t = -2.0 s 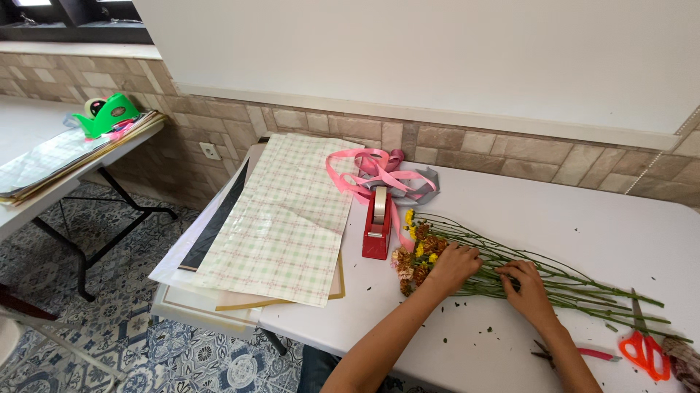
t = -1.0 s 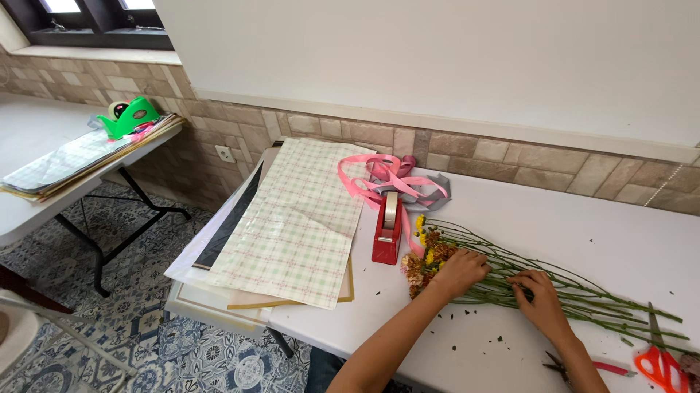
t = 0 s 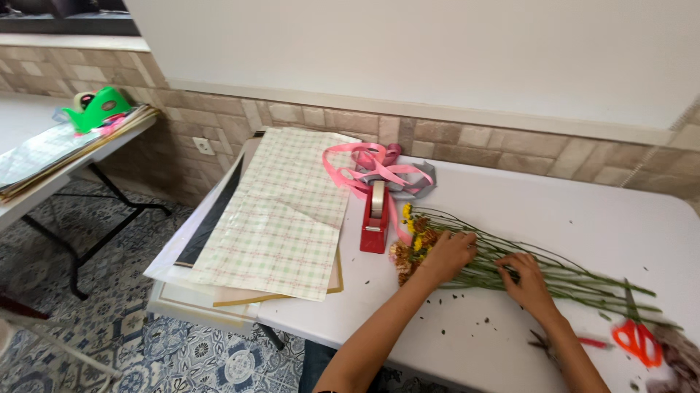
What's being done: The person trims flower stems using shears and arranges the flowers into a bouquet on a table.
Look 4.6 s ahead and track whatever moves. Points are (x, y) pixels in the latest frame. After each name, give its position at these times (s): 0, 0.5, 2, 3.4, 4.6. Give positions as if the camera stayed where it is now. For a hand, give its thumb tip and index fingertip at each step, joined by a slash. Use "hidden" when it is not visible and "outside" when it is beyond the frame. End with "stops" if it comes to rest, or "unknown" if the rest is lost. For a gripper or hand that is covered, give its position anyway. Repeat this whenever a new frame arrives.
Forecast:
left hand: (466, 258)/(470, 251) (499, 272)/(500, 271) (619, 392)/(612, 387) (461, 281)/(466, 268) (461, 278)/(462, 267)
right hand: (499, 267)/(493, 262) (513, 279)/(507, 269) (614, 390)/(612, 375) (475, 276)/(471, 263) (465, 278)/(466, 266)

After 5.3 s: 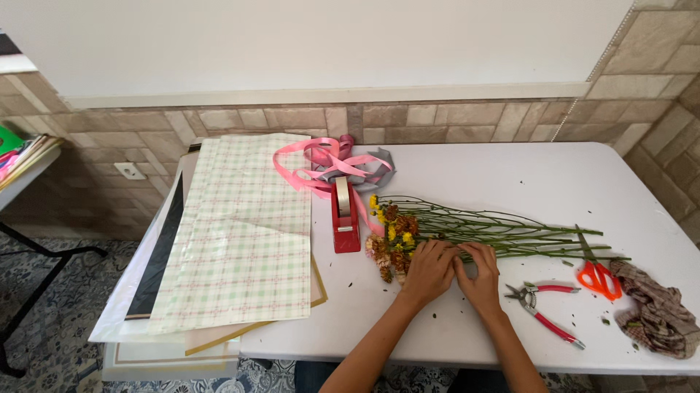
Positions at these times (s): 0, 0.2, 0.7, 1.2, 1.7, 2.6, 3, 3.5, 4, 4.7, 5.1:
left hand: (453, 259)/(456, 254) (458, 264)/(467, 255) (504, 287)/(511, 279) (613, 365)/(597, 367) outside outside outside outside outside outside outside
right hand: (458, 256)/(457, 244) (463, 260)/(464, 249) (512, 279)/(506, 269) (632, 363)/(618, 346) outside outside outside outside outside outside outside

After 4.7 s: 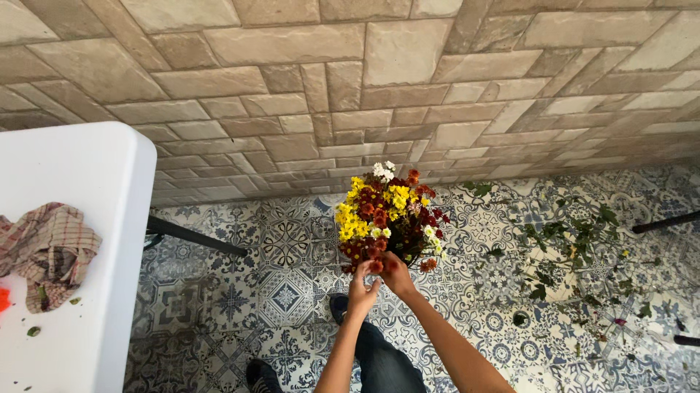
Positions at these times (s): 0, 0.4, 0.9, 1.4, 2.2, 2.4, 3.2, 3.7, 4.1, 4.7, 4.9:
bunch of red chrysanthemum stems: (378, 258) (390, 254) (399, 254) (392, 260) (389, 272) (393, 272) (395, 279) (398, 280) (403, 255) (406, 245) (399, 254)
left hand: (378, 278)/(372, 258) (360, 280)/(367, 276) (364, 276)/(337, 256) (382, 274)/(370, 250) (391, 275)/(385, 256) (391, 280)/(380, 259) (370, 262)/(346, 253) (371, 264)/(362, 256) (393, 255)/(389, 245) (349, 264)/(348, 252) (378, 281)/(364, 249)
right hand: (375, 268)/(378, 257) (391, 262)/(389, 258) (392, 259)/(395, 254) (398, 262)/(391, 258) (390, 282)/(390, 264) (388, 280)/(386, 274) (386, 281)/(390, 277) (389, 278)/(389, 267) (390, 270)/(392, 265) (391, 259)/(399, 243) (386, 264)/(392, 239)

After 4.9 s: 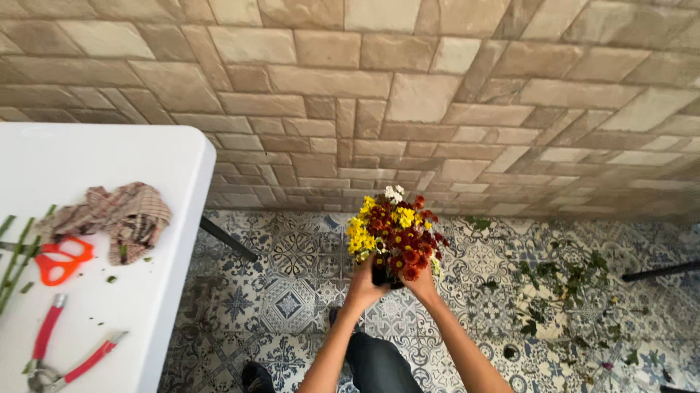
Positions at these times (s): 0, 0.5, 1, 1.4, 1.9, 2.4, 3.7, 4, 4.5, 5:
bunch of red chrysanthemum stems: (409, 253) (350, 258) (181, 301) outside outside outside outside outside outside outside
left hand: (386, 282)/(376, 253) (373, 262)/(355, 237) (237, 257)/(221, 242) (127, 314)/(109, 307) outside outside outside outside outside outside
right hand: (392, 274)/(399, 252) (350, 273)/(350, 242) (219, 297)/(190, 265) outside outside outside outside outside outside outside

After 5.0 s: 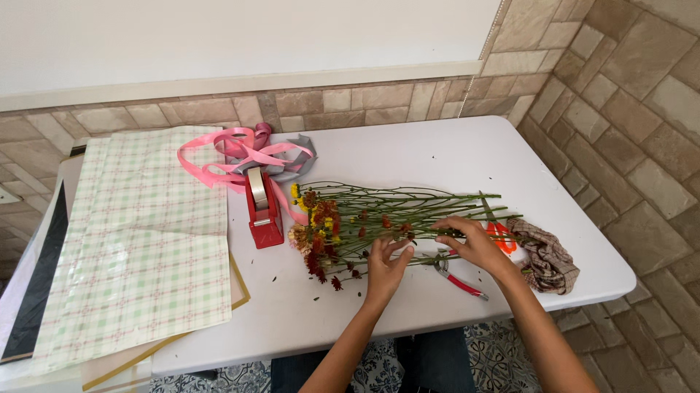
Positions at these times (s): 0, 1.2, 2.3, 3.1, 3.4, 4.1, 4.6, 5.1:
bunch of red chrysanthemum stems: (385, 238) (379, 248) (376, 243) (370, 235) (368, 234) (373, 211) (374, 223) (363, 232)
red-handled pruning shears: (448, 267) (448, 267) (448, 267) (448, 267) (448, 267) (452, 260) (475, 257) (467, 248)
brown checked cloth: (545, 259) (545, 259) (493, 237) (545, 235) stops
left hand: (411, 247)/(398, 238) (451, 255)/(447, 234) (434, 241)/(438, 234) (429, 230)/(433, 225) (431, 230)/(437, 225) (430, 221)/(431, 222) (442, 226)/(441, 218) (422, 227)/(419, 215)
right hand: (436, 238)/(431, 226) (467, 248)/(462, 235) (478, 240)/(480, 236) (540, 223)/(532, 234) (521, 248)/(534, 234) (464, 277)/(460, 270) (478, 257)/(476, 252) (478, 248)/(478, 250)

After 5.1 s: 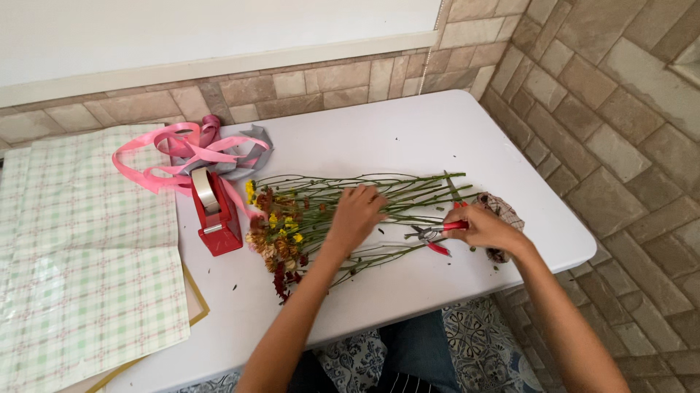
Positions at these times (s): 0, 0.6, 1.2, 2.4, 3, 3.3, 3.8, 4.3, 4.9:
bunch of red chrysanthemum stems: (326, 227) (327, 241) (339, 244) stops
red-handled pruning shears: (433, 234) (428, 219) (426, 213) (412, 245) (402, 238) stops
left hand: (387, 216)/(383, 204) (343, 229)/(338, 215) (353, 219)/(351, 218) (372, 216)/(368, 219) (374, 219)/(372, 220) (371, 219)/(371, 221) (373, 218)/(367, 215) (375, 221)/(373, 221) (370, 221)/(369, 221)
right hand: (444, 233)/(444, 235) (440, 229)/(434, 232) (439, 217)/(428, 221) (411, 259)/(410, 235) (403, 247)/(404, 236) (401, 248)/(404, 235) (400, 249)/(403, 236) (402, 249)/(404, 237) (406, 251)/(407, 234)

